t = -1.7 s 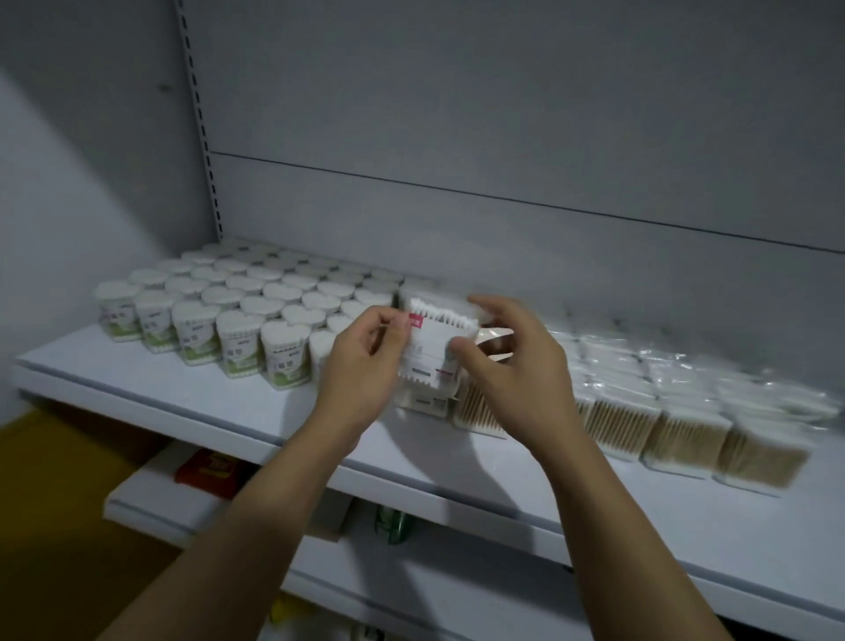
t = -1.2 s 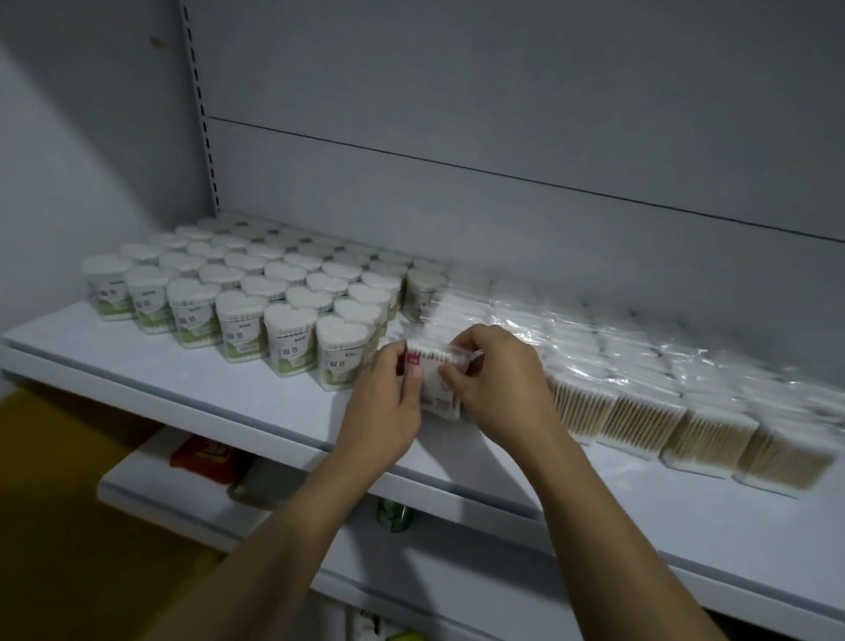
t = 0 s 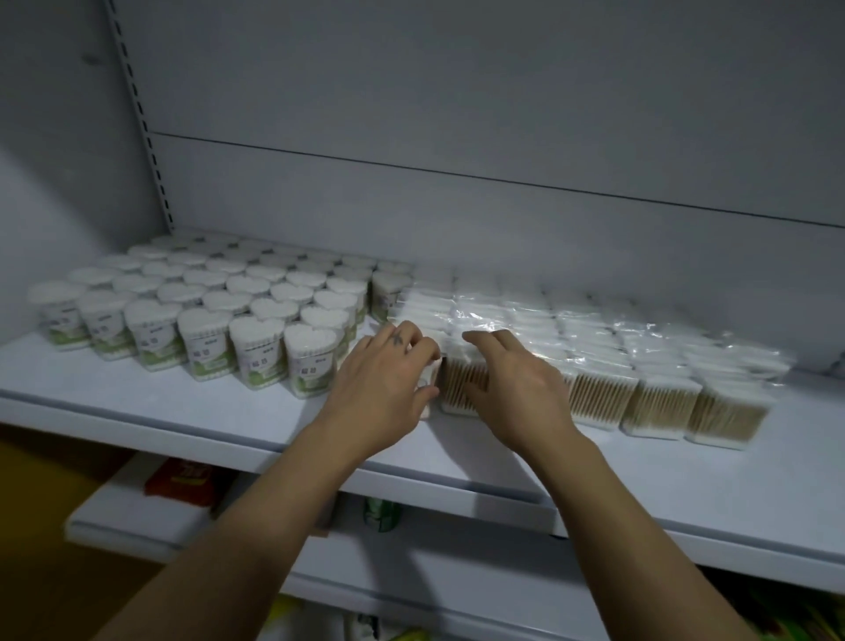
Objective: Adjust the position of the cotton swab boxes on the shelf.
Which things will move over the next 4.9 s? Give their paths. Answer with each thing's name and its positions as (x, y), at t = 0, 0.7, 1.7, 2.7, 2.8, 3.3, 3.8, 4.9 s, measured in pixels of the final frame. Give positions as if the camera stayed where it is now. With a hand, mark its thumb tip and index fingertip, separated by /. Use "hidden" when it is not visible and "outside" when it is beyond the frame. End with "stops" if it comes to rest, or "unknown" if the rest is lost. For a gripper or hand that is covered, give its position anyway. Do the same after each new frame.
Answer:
bagged cotton swab pack with red logo: (463, 383) (483, 347) (470, 391) (462, 386) (462, 387) (477, 389) stops
bagged cotton swab pack with red logo: hidden (534, 391) (534, 391) (534, 391) (534, 391) (534, 391) (525, 388) (508, 351)
left hand: (441, 378)/(438, 352) (445, 308)/(452, 314) (414, 381)/(420, 324) (422, 379)/(428, 329) (426, 376)/(428, 330) (486, 379)/(495, 326) (505, 372)/(515, 333) (509, 366)/(507, 320)
right hand: (469, 372)/(467, 324) (509, 335)/(496, 310) (473, 367)/(485, 354) (462, 368)/(482, 350) (463, 373)/(482, 356) (552, 381)/(561, 345) (533, 372)/(535, 343) (542, 346)/(536, 285)

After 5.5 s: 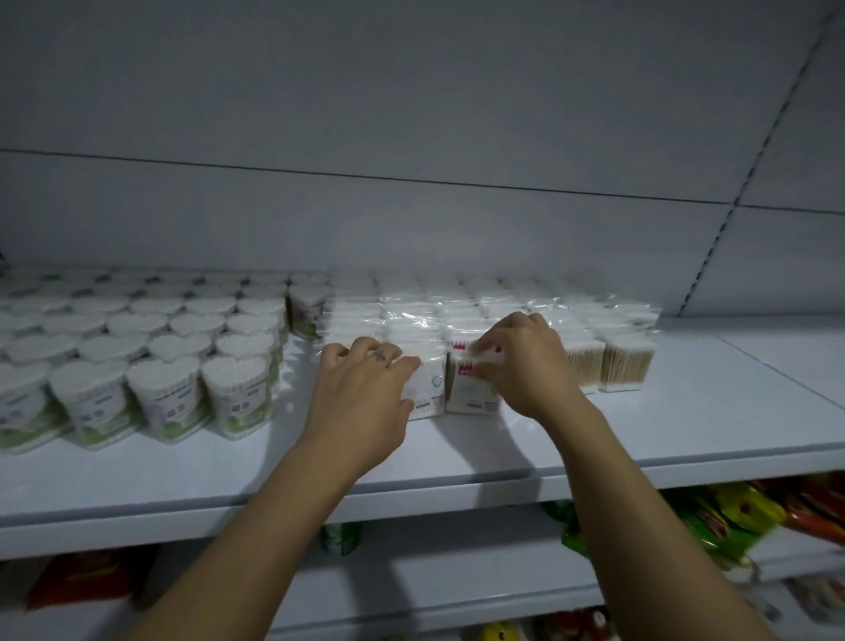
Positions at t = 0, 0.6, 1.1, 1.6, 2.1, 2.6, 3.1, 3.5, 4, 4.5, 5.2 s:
bagged cotton swab pack with red logo: (474, 379) (465, 373) (483, 370) (502, 367) stops
bagged cotton swab pack with red logo: (531, 369) (531, 369) (531, 369) (531, 369) (531, 369) (531, 367) (565, 311) (571, 309) (578, 313) (583, 363) (545, 365)
left hand: (418, 385)/(423, 345) (437, 370)/(420, 337) (533, 376)/(524, 345) (527, 397)/(523, 377) (519, 392)/(509, 381) (514, 389)/(503, 372) (518, 369)/(519, 361) (559, 296)/(552, 307) (564, 337)/(540, 295) (505, 392)/(505, 370) (501, 395)/(493, 370)
right hand: (471, 359)/(472, 342) (472, 368)/(469, 336) (567, 381)/(572, 352) (574, 369)/(572, 351) (552, 357)/(552, 325) (532, 342)/(520, 331) (557, 283)/(555, 279) (563, 280)/(561, 270) (567, 303)/(561, 286) (554, 350)/(561, 338) (523, 355)/(531, 347)

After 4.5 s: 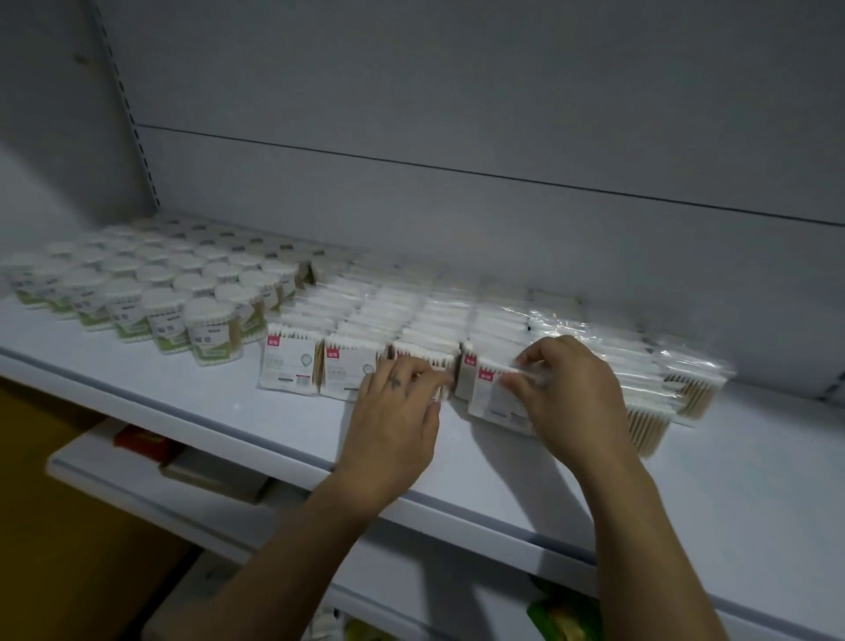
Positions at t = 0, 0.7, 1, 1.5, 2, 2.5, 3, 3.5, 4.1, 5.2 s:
bagged cotton swab pack with red logo: (503, 395) (476, 387) stops
bagged cotton swab pack with red logo: (550, 407) (550, 407) (550, 407) (550, 407) (550, 407) (558, 411) (582, 367) (583, 378) (575, 403) (553, 407)
left hand: (431, 403)/(442, 380) (432, 406)/(435, 377) (434, 407)/(435, 375) (482, 409)/(484, 378) (550, 410)/(577, 360) (547, 377)/(580, 363) (557, 336)/(596, 331) (543, 352)/(583, 319) (572, 389)/(575, 364) (560, 381)/(561, 358)
right hand: (501, 374)/(516, 364) (483, 374)/(495, 367) (487, 378)/(495, 365) (563, 413)/(583, 374) (575, 425)/(602, 373) (623, 431)/(623, 370) (655, 414)/(688, 372) (605, 398)/(603, 377) (586, 418)/(601, 404) (612, 438)/(692, 383)

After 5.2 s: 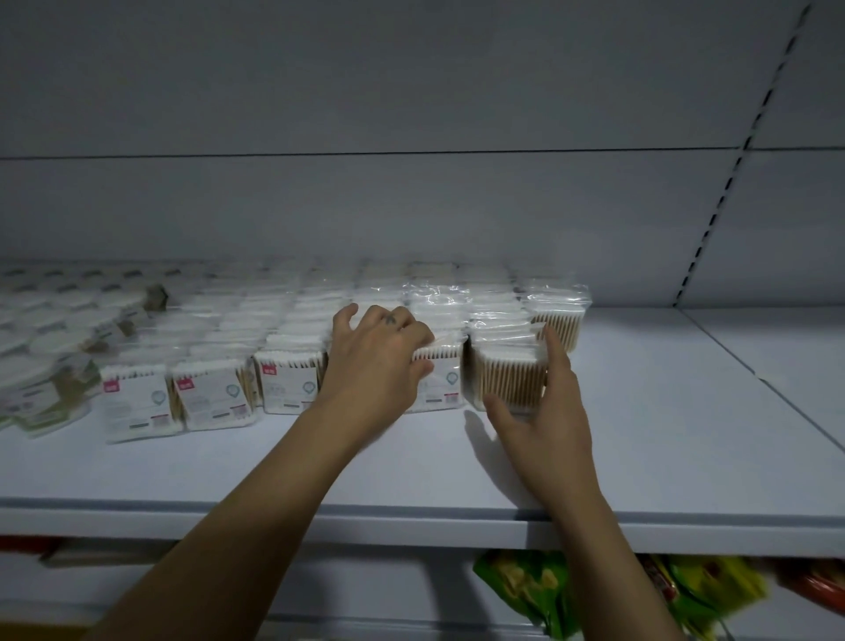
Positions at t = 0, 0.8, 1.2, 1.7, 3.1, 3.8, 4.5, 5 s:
bagged cotton swab pack with red logo: (510, 378) (510, 378) (507, 377) (506, 376) (515, 329) (519, 377) (513, 376) (549, 373)
left hand: (433, 350)/(432, 327) (439, 352)/(437, 317) (443, 386)/(450, 362) (421, 408)/(428, 377) (486, 327)/(475, 300) (462, 397)/(434, 348) (472, 400)/(445, 346) (546, 355)/(530, 309)
right hand: (486, 392)/(544, 322) (495, 388)/(540, 325) (504, 388)/(550, 333) (500, 392)/(543, 339) (534, 307)/(539, 256) (526, 367)/(521, 346) (516, 367)/(510, 326) (591, 261)/(587, 237)

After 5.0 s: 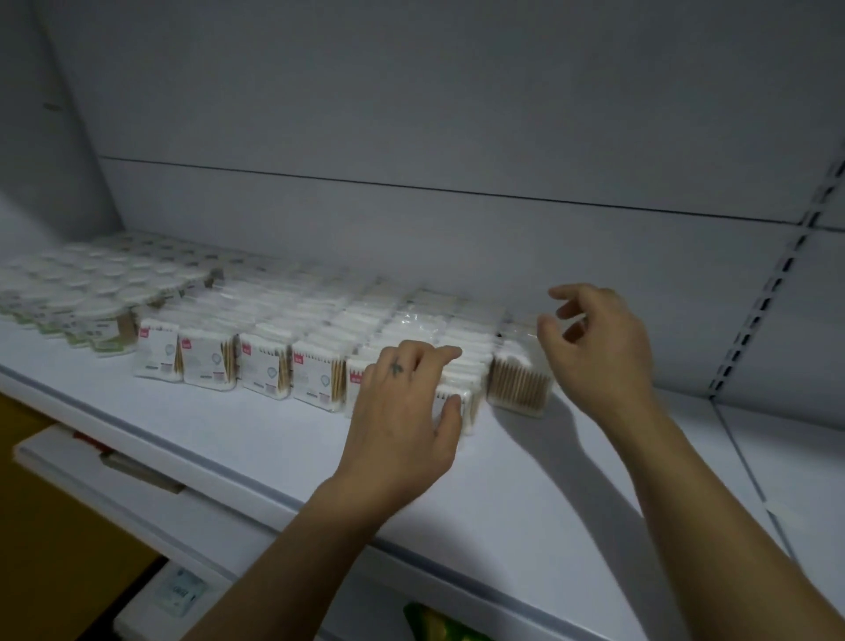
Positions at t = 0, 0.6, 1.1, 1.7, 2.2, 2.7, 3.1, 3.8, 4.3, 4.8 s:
bagged cotton swab pack with red logo: (519, 383) (529, 380) (539, 389) (586, 350) (568, 317) (556, 351) (534, 382) (519, 378) stops
left hand: (455, 395)/(454, 347) (525, 356)/(529, 317) (535, 362)/(546, 343) (568, 318)/(563, 304) (582, 315)/(582, 303) (529, 330)/(534, 310) (483, 418)/(492, 333) (445, 418)/(456, 371) (391, 405)/(395, 337) (275, 380)/(279, 323)
right hand: (542, 315)/(548, 290) (554, 383)/(572, 373) (539, 388)/(561, 391) (597, 337)/(610, 341) (583, 334)/(586, 314) (569, 347)/(576, 331) (543, 378)/(560, 363) (528, 376)/(541, 354) (516, 390)/(544, 337) (340, 392)/(358, 337)

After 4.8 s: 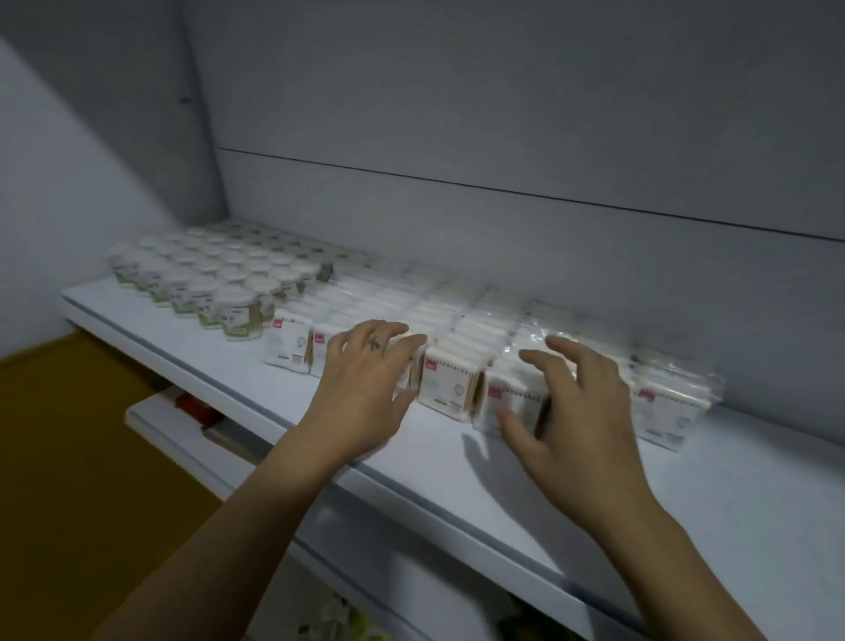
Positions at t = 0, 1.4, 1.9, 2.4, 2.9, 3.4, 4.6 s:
left hand: (416, 386)/(423, 329) (302, 343)/(306, 280) (344, 346)/(368, 314) (348, 345)/(369, 307) (417, 355)/(432, 322) (428, 365)/(447, 330) (511, 383)/(530, 372)
right hand: (501, 410)/(521, 356) (337, 350)/(354, 314) (411, 377)/(401, 346) (405, 369)/(401, 338) (466, 384)/(478, 369) (522, 391)/(535, 356) (584, 426)/(585, 397)

